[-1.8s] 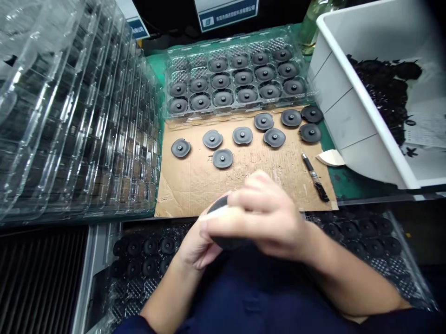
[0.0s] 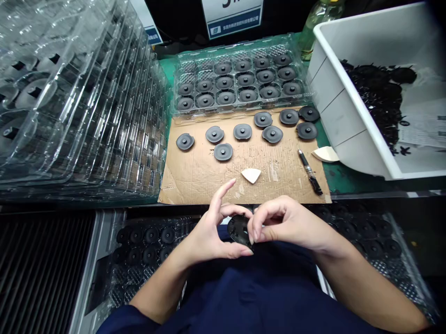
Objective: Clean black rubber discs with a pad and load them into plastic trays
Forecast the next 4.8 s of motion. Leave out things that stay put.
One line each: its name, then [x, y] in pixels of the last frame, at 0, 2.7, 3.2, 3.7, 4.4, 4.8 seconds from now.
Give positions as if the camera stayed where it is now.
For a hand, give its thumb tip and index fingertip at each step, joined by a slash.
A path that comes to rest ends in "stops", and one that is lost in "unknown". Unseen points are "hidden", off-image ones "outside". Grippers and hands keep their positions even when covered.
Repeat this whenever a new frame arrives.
white triangular cleaning pad: [252, 174] [252, 174] [252, 174] [245, 172] [235, 158] [205, 145]
black rubber disc: hidden outside [276, 198] [219, 190] [213, 168] [218, 175]
right hand: [251, 242]/[253, 240] outside [274, 214]/[262, 174] [245, 185]/[242, 170] [233, 165]/[228, 162] [220, 160]/[210, 156]

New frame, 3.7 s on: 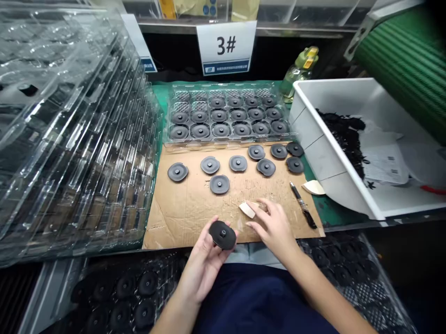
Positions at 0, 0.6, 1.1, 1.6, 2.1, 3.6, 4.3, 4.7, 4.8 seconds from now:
white triangular cleaning pad: [247, 210] [241, 200] [219, 198] [269, 233] [255, 216] [255, 245] [270, 220] [266, 205] [250, 224]
black rubber disc: [222, 235] [217, 211] [226, 222] [248, 233] [259, 245] [240, 232] [242, 223] [235, 215] [235, 214]
left hand: [213, 233]/[218, 219] [216, 216]/[219, 203] [234, 222]/[232, 215] [253, 242]/[248, 212] [263, 243]/[264, 231] [251, 236]/[236, 206] [244, 226]/[234, 201] [233, 214]/[225, 193] [234, 215]/[224, 192]
right hand: [247, 223]/[243, 206] [238, 206]/[232, 202] [233, 212]/[220, 205] [267, 234]/[253, 231] [266, 217]/[246, 221] [251, 242]/[232, 234] [269, 233]/[255, 228] [261, 208]/[255, 201] [252, 219]/[246, 217]

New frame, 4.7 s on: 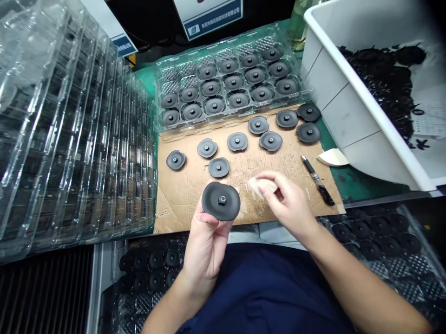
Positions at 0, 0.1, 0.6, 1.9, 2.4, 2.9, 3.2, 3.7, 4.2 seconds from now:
white triangular cleaning pad: [262, 186] [248, 207] [233, 231] [287, 190] [230, 280] [202, 304] [248, 217] [206, 259] [205, 276]
black rubber disc: [221, 201] [221, 201] [227, 214] [242, 237] [246, 282] [231, 286] [208, 260] [207, 238] [226, 266]
left hand: [213, 202]/[213, 178] [213, 203]/[213, 177] [237, 219]/[231, 191] [226, 239]/[244, 207] [251, 283]/[250, 257] [228, 268]/[232, 230] [177, 283]/[214, 227] [210, 250]/[210, 213] [230, 258]/[240, 222]
right hand: [258, 190]/[252, 182] [252, 201]/[245, 199] [230, 224]/[213, 223] [283, 195]/[271, 181] [257, 275]/[219, 281] [244, 299]/[208, 294] [252, 213]/[243, 210] [201, 258]/[185, 254] [229, 288]/[202, 283]

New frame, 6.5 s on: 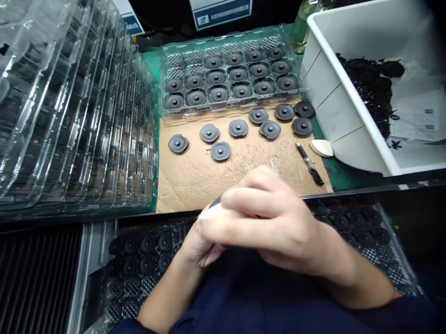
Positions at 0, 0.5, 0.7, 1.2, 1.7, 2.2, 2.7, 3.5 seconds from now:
white triangular cleaning pad: [212, 212] [256, 185] [249, 185] [252, 186] [257, 191] [264, 189] [256, 178] [247, 166]
black rubber disc: [223, 216] [240, 208] [251, 212] [232, 197] [224, 191] [219, 189] [220, 191] [221, 193]
left hand: [234, 212]/[242, 198] [225, 210]/[244, 190] [243, 212]/[256, 194] [218, 197]/[231, 178] [236, 204]/[209, 175] [226, 205]/[204, 172] unknown
right hand: [233, 215]/[212, 220] [260, 183]/[251, 180] [268, 187]/[247, 180] [255, 182]/[248, 178] [252, 191]/[237, 181] [263, 188]/[252, 177] [229, 205]/[210, 197] [261, 175]/[255, 161]

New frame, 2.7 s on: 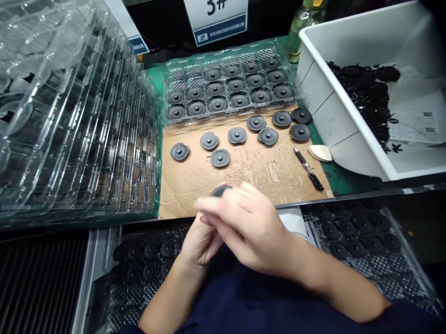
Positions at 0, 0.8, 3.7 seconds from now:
white triangular cleaning pad: [253, 185] [246, 173] [246, 173]
right hand: [224, 212]/[207, 204] [260, 181]/[254, 167] [431, 36]/[415, 8]

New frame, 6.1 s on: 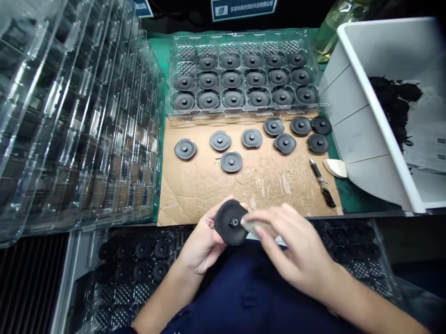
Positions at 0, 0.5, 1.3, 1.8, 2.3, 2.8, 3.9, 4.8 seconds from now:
white triangular cleaning pad: [251, 225] [258, 220] [267, 214] [259, 190] [264, 189] [264, 189] [264, 189] hidden
black rubber disc: [232, 223] [236, 230] [236, 209] [233, 209] [237, 213] [242, 214] [279, 201] [347, 202]
left hand: [231, 232]/[235, 198] [236, 215]/[251, 214] [230, 216]/[235, 189] [223, 224]/[229, 190] [220, 213]/[240, 193] [224, 203]/[251, 195] [246, 179]/[263, 201] [279, 184]/[277, 189]
right hand: [252, 226]/[236, 221] [244, 207]/[226, 215] [270, 205]/[256, 202] [255, 219]/[254, 189] [243, 232]/[239, 193] [239, 222]/[247, 189] [274, 209]/[287, 187] [339, 208]/[357, 191]

